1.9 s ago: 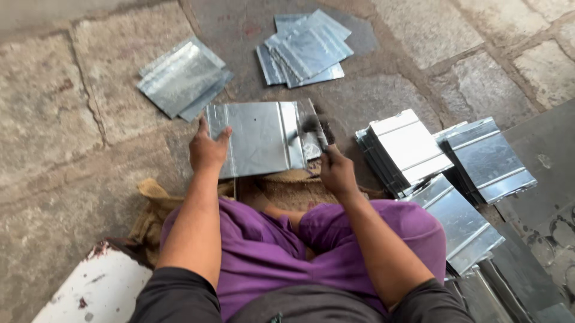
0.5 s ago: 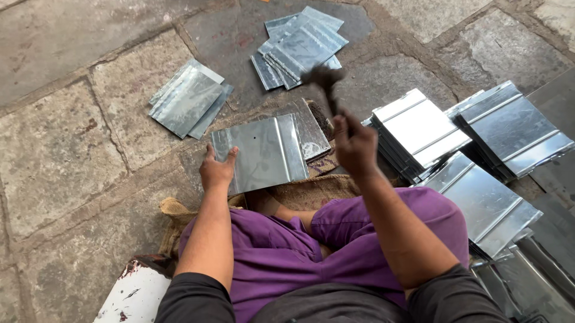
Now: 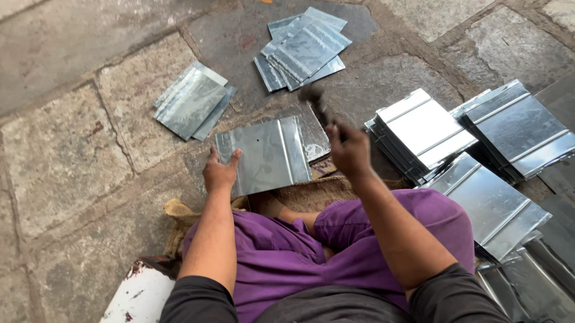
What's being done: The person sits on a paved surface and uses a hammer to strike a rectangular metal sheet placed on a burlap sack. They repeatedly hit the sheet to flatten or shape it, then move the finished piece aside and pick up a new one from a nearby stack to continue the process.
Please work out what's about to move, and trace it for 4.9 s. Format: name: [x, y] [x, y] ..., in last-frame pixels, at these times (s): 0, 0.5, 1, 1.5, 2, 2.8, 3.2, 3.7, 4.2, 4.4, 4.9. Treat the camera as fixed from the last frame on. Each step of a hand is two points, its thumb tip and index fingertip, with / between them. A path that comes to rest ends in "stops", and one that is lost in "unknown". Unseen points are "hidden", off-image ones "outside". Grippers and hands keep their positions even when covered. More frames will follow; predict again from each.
ridged metal sheet with small hole: [263, 156] [262, 156] [261, 153] [261, 150] [261, 146] [260, 147] [258, 146] [278, 137] [281, 142] [271, 141] [253, 133]
ball-peen hammer: [323, 117] [317, 116] [320, 139] [320, 148] [321, 148] [334, 151] [333, 152] [347, 151] [346, 149] [346, 150] [396, 122]
left hand: [243, 151]/[210, 146] [240, 150]/[209, 146] [240, 149]/[209, 146] [238, 145]/[210, 145] [237, 143]/[212, 145] [231, 143]/[222, 157] [218, 147]/[221, 157] [231, 148]/[234, 136] [254, 144]/[231, 143] [242, 141]/[229, 144] [233, 138]/[209, 138]
right hand: [331, 127]/[328, 124] [325, 125]/[323, 122] [331, 146]/[330, 138] [330, 149]/[328, 147] [328, 155]/[330, 151] [333, 163]/[332, 159] [337, 159]/[338, 166] [349, 151]/[343, 161] [345, 154]/[341, 162] [342, 162]/[344, 162] [369, 148]/[375, 126]

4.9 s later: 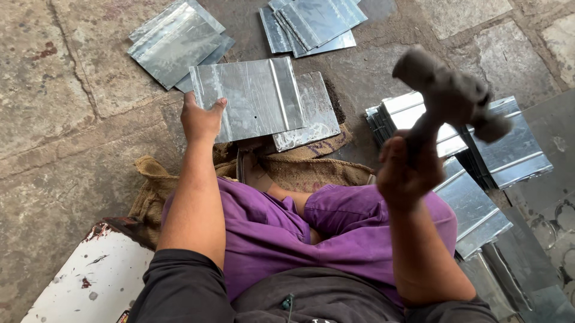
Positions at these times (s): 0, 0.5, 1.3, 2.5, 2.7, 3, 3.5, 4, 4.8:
ridged metal sheet with small hole: [247, 99] [247, 98] [247, 101] [248, 106] stops
ball-peen hammer: [429, 121] [373, 117] [356, 110] [365, 125] [330, 121] [366, 129] [373, 126] [373, 123] [338, 103]
right hand: [393, 142]/[404, 121] [355, 140]/[367, 122] [351, 134]/[350, 127] [348, 138]/[353, 125] [331, 137]/[333, 133] [351, 140]/[355, 131] [355, 136]/[354, 130] [356, 133]/[359, 123] [337, 127]/[342, 116]

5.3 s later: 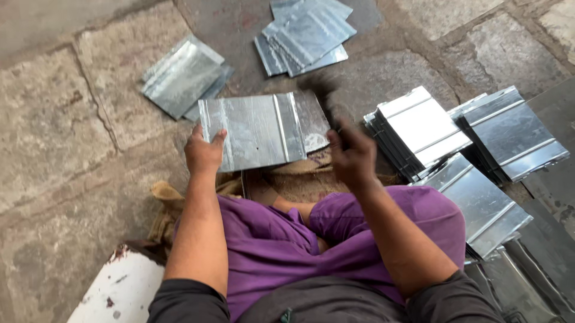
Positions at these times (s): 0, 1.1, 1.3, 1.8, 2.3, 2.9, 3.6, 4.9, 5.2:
ridged metal sheet with small hole: [252, 131] [253, 135] [254, 135] [253, 136] [252, 139] stops
ball-peen hammer: [329, 110] [349, 106] [320, 126] [329, 124] [327, 128] [312, 134] [332, 110] [318, 124] [362, 96]
right hand: [331, 136]/[333, 124] [342, 134]/[342, 127] [325, 142]/[325, 132] [329, 140]/[330, 130] [328, 141]/[327, 133] [318, 144]/[321, 130] [335, 139]/[338, 122] [323, 135]/[324, 130] [353, 128]/[347, 127]

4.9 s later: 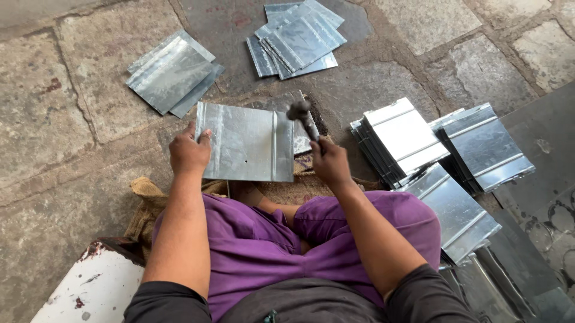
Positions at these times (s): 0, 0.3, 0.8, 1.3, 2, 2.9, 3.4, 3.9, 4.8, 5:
ridged metal sheet with small hole: [244, 143] [247, 142] [248, 146] [248, 148] [257, 148] [262, 146] stops
ball-peen hammer: [311, 128] [358, 103] [341, 110] [313, 120] [487, 110] [391, 114] [493, 101] [417, 71] [332, 135] [326, 105]
left hand: [210, 132]/[194, 125] [212, 132]/[196, 124] [212, 132]/[197, 126] [210, 133]/[198, 138] [232, 136]/[204, 117] [236, 135]/[209, 117] stops
right hand: [316, 139]/[317, 134] [347, 133]/[341, 132] [335, 131]/[332, 125] [319, 136]/[318, 136] [448, 142]/[447, 126] [357, 136]/[351, 138] [405, 129]/[396, 131] [387, 125]/[381, 128] [337, 152]/[331, 157] [341, 132]/[336, 144]

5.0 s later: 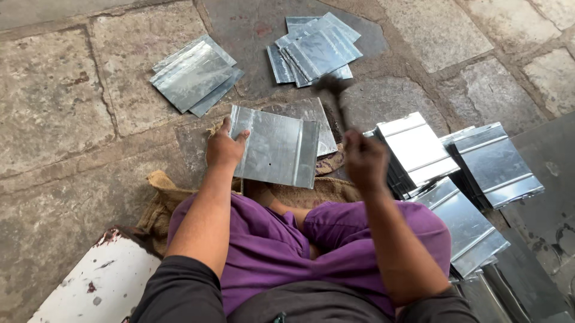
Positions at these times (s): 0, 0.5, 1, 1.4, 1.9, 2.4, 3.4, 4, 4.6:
ball-peen hammer: [341, 109] [319, 142] [395, 135] [435, 84] [354, 108] [327, 145] [520, 151] [522, 141] [520, 123]
left hand: [249, 133]/[226, 117] [248, 133]/[225, 119] [251, 130]/[228, 119] [248, 129]/[230, 121] [247, 129]/[231, 120] [247, 130]/[231, 122] [242, 124]/[224, 117] stops
right hand: [354, 136]/[348, 147] [336, 155]/[334, 155] [361, 152]/[355, 150] [406, 129]/[403, 121] [359, 140]/[356, 141] [332, 160]/[333, 158] [414, 153]/[416, 138] [438, 158]/[425, 153] [428, 143]/[425, 141]

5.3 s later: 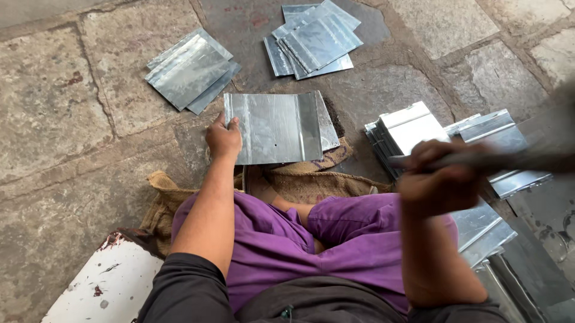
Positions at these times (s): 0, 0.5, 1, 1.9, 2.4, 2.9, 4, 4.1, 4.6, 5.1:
ridged metal sheet with small hole: [272, 128] [270, 128] [270, 126] [270, 123] [271, 123] [268, 121] [265, 117] stops
ball-peen hammer: [512, 161] [446, 89] [365, 95] [519, 194] [513, 89] [354, 108] [324, 151] [347, 118] [322, 151] [359, 153]
left hand: [236, 118]/[223, 111] [232, 118]/[218, 114] [232, 118]/[224, 113] [229, 115]/[226, 110] [230, 115]/[223, 110] [227, 115]/[225, 113] [222, 111]/[222, 109] [221, 112]/[220, 108] [223, 110]/[218, 105] [230, 114]/[224, 107]
right hand: [431, 160]/[428, 145] [406, 146]/[399, 143] [367, 140]/[367, 127] [445, 180]/[447, 154] [445, 142]/[435, 126] [361, 150]/[363, 145] [341, 162]/[341, 153] [351, 152]/[351, 146] [338, 163]/[338, 156] [348, 173]/[354, 157]

